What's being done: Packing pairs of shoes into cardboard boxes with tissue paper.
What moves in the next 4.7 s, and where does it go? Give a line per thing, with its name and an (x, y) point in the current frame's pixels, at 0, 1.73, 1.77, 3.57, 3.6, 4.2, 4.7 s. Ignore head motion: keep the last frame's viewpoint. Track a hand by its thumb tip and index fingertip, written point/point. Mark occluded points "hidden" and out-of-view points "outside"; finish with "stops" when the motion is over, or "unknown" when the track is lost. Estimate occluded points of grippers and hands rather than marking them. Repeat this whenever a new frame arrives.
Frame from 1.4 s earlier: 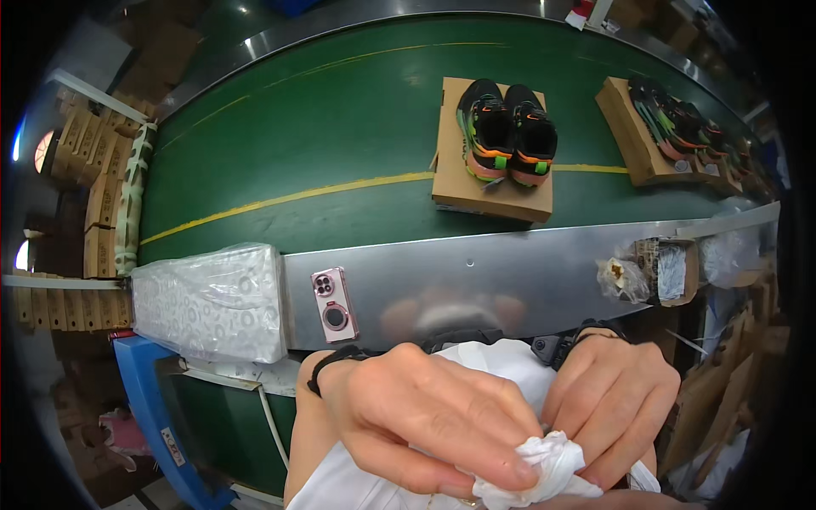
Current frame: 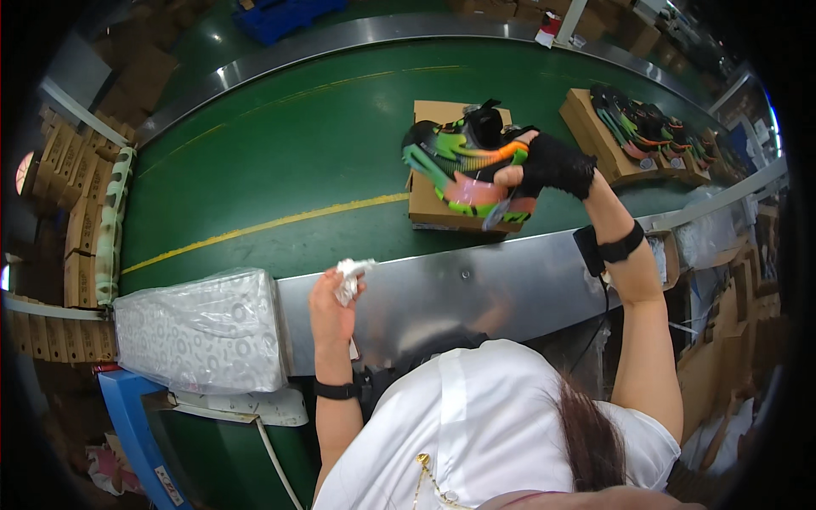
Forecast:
crumpled white napkin: (349, 278) hidden hidden hidden hidden hidden (316, 184)
black, green and orange sneaker: (467, 166) (446, 311) stops
black, green and orange sneaker: (491, 133) (474, 259) stops
brown cardboard shoebox: (462, 191) (462, 191) (462, 191) (427, 172) (429, 172) (419, 174) (383, 154)
patterned white tissue paper sheet: hidden hidden hidden (188, 341) (188, 339) (179, 352) (233, 230)
small white desiccant packet: hidden (644, 262) (644, 262) (345, 231) (345, 231) (345, 231) hidden
left hand: (336, 276)/(346, 264) (374, 237)/(371, 258) (386, 246)/(383, 268) (235, 338)/(226, 334) (236, 338)/(226, 334) (155, 369)/(161, 366) (343, 163)/(326, 144)
right hand: (501, 186)/(504, 176) (636, 261)/(639, 257) (633, 265)/(635, 263) (411, 243)/(399, 236) (411, 243)/(399, 236) (403, 243)/(391, 239) (355, 198)/(363, 171)

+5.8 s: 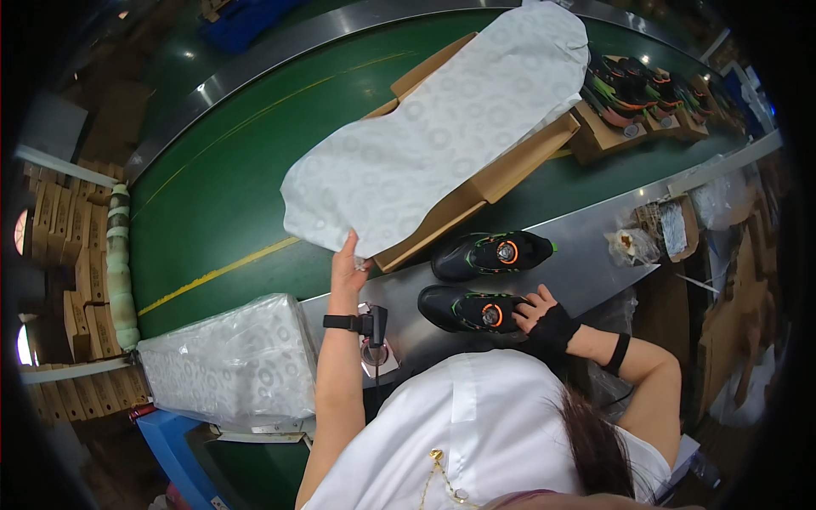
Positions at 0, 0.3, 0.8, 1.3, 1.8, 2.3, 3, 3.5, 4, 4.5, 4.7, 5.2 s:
crumpled white napkin: (362, 264) hidden hidden hidden hidden hidden hidden hidden hidden hidden hidden (351, 316)
black, green and orange sneaker: (477, 311) (443, 289) (356, 201) hidden hidden hidden hidden hidden hidden hidden hidden hidden
black, green and orange sneaker: (492, 255) (492, 255) (492, 255) (479, 254) (479, 259) (356, 207) (361, 181) (394, 170) hidden hidden hidden hidden
brown cardboard shoebox: (465, 198) (465, 198) (465, 198) (465, 198) (465, 198) (465, 198) (403, 175) (408, 158) (384, 183) (241, 258) (179, 353) hidden
patterned white tissue paper sheet: (440, 140) (390, 159) (381, 137) (410, 129) (401, 123) (401, 123) (401, 123) (401, 123) hidden hidden hidden hidden
black, green and orange sneaker: (612, 97) (612, 97) (612, 97) (612, 97) (612, 97) (612, 97) (612, 97) (612, 97) (612, 97) (612, 97) (583, 86) (545, 127)
black, green and orange sneaker: (631, 79) (631, 79) (631, 79) (631, 79) (631, 79) (631, 79) (631, 79) (631, 79) (631, 79) (631, 79) (603, 80) (584, 124)
brown cardboard shoebox: (604, 130) (604, 130) (604, 130) (604, 130) (604, 130) (604, 130) (604, 130) (604, 130) (604, 130) (604, 130) (562, 114) (525, 169)
left hand: (352, 231)/(359, 232) (326, 254)/(331, 260) (343, 235)/(335, 236) (405, 212)/(386, 203) (472, 297)/(448, 244) (388, 243)/(363, 222) (345, 179)/(358, 195) (336, 202)/(351, 209) (345, 232)/(355, 229) (245, 335)/(258, 312) (241, 398)/(244, 383) (334, 314)/(346, 302)
right hand: (519, 333)/(522, 323) (491, 328)/(488, 303) (378, 232)/(388, 233) (508, 253)/(513, 220) (486, 269)/(484, 210) (452, 219)/(449, 179) (451, 198)/(453, 195) (470, 218)/(471, 202) (442, 228)/(421, 211) (539, 158)/(548, 152) (567, 147)/(566, 158) (499, 214)/(497, 226)

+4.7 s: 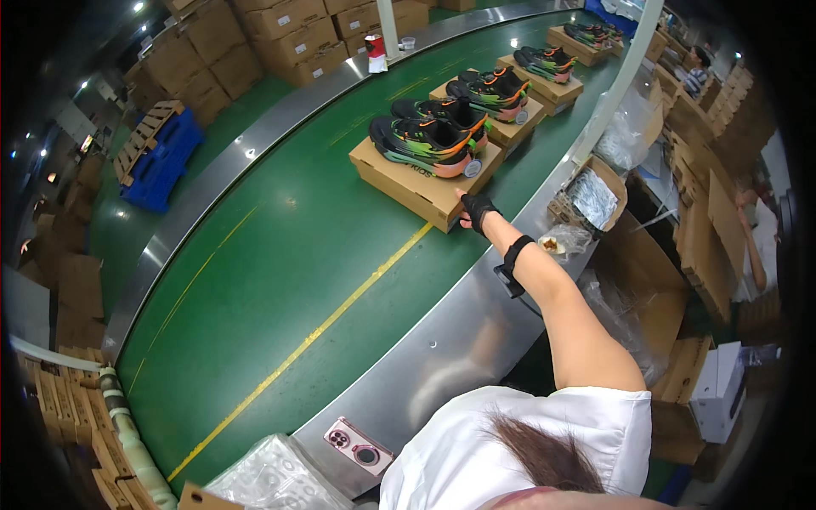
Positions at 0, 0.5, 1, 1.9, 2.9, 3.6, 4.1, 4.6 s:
crumpled white napkin: hidden (327, 432) (367, 372) (317, 440) (330, 334) (354, 307) (342, 254) (358, 277)
black, green and orange sneaker: (418, 147) (392, 214) (374, 246) (368, 249) (401, 405) (429, 385) (443, 375) (443, 375)
black, green and orange sneaker: (441, 122) (429, 187) (408, 213) (400, 208) (400, 359) (410, 331) (426, 332) (426, 332)
brown cardboard shoebox: (418, 181) (409, 249) (381, 281) (381, 281) (381, 281) (376, 234) (392, 228) (393, 227)
left hand: outside/(272, 509) (312, 435)/(319, 423) (364, 374)/(367, 361) (309, 439)/(304, 433) (316, 310)/(324, 324) (360, 286)/(357, 289) (366, 237)/(359, 254) (373, 265)/(342, 254)
right hand: (453, 195)/(459, 203) (416, 292)/(420, 302) (370, 379)/(369, 372) (412, 292)/(405, 253) (468, 387)/(468, 382) (475, 363)/(474, 361) (459, 290)/(438, 246) (431, 281)/(420, 238)

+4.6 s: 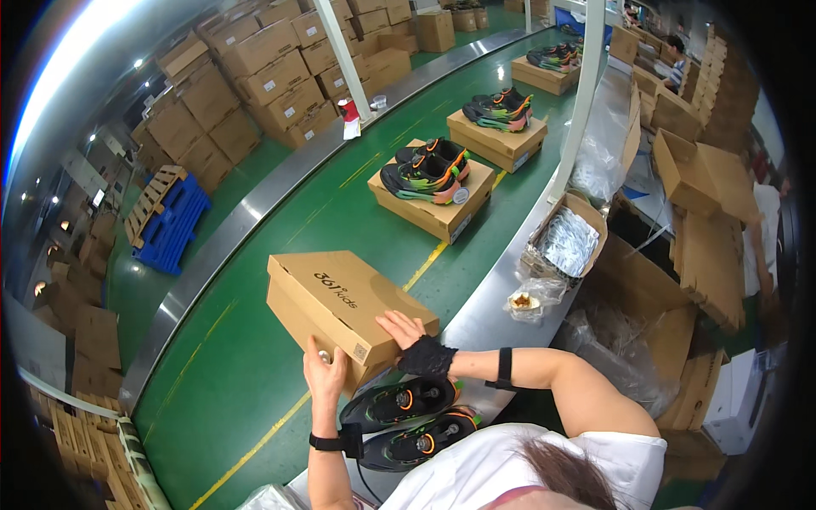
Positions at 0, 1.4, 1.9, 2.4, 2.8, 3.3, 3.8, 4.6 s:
crumpled white napkin: (325, 357) hidden hidden hidden hidden (229, 444) hidden hidden
brown cardboard shoebox: (351, 312) (337, 323) (337, 323) (321, 345) (315, 352) (247, 412) stops
patterned white tissue paper sheet: hidden hidden hidden outside outside (241, 480) (313, 333) (342, 302)
small white desiccant packet: hidden hidden (400, 244) (299, 417) (299, 417) hidden hidden hidden
left hand: (337, 346)/(311, 337) (356, 486)/(335, 504) outside outside outside (205, 433)/(215, 429) (276, 424)/(255, 419) (284, 426)/(290, 426)
right hand: (396, 357)/(380, 319) (584, 232)/(585, 227) (418, 223)/(417, 209) (351, 409)/(331, 394) (350, 411)/(328, 398) (274, 475)/(240, 438) (410, 195)/(435, 180) (475, 444)/(477, 429)

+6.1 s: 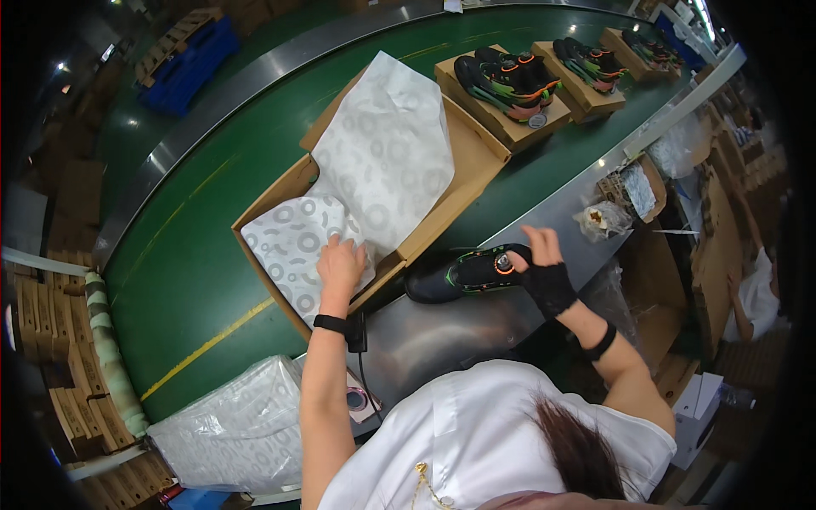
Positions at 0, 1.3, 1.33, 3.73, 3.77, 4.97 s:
black, green and orange sneaker: (472, 273) (331, 234) (331, 233) hidden hidden hidden
brown cardboard shoebox: (376, 217) (368, 194) (367, 191) outside outside hidden
patterned white tissue paper sheet: (357, 185) (339, 201) (337, 197) hidden hidden hidden
left hand: (366, 255)/(353, 252) (322, 231)/(335, 252) (320, 233)/(333, 253) outside/(360, 508) outside/(352, 508) (468, 336)/(481, 339)
right hand: (510, 256)/(524, 229) (405, 253)/(404, 241) (403, 251)/(405, 234) (391, 382)/(361, 388) (391, 381)/(362, 388) (535, 347)/(532, 341)

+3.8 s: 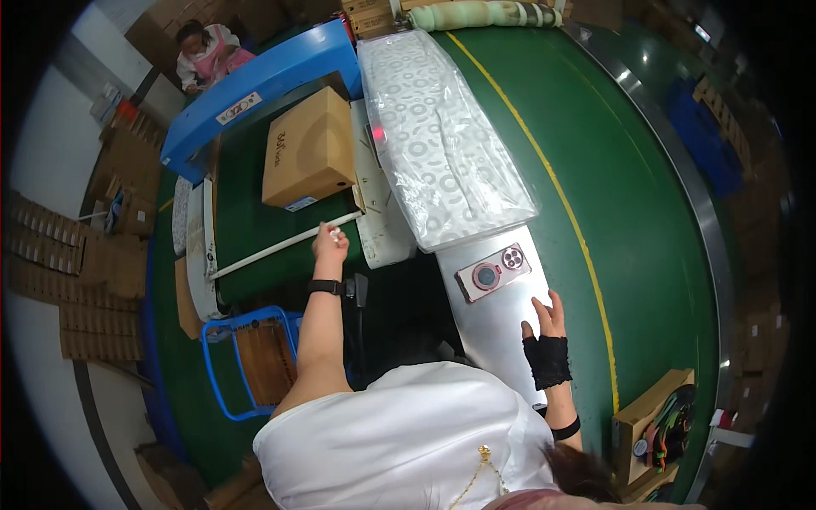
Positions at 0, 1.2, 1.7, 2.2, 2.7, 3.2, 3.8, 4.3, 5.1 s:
half-eaten steamed bun: (547, 504) (547, 504) (536, 481) outside outside hidden hidden hidden outside
small clear plastic bag: outside outside (524, 493) outside outside outside outside outside outside
left hand: (320, 221)/(331, 225) (567, 398)/(551, 407) (541, 477)/(557, 469) outside outside unknown
right hand: (530, 326)/(536, 300) (504, 449)/(509, 446) (533, 500)/(523, 498) outside outside outside outside outside outside

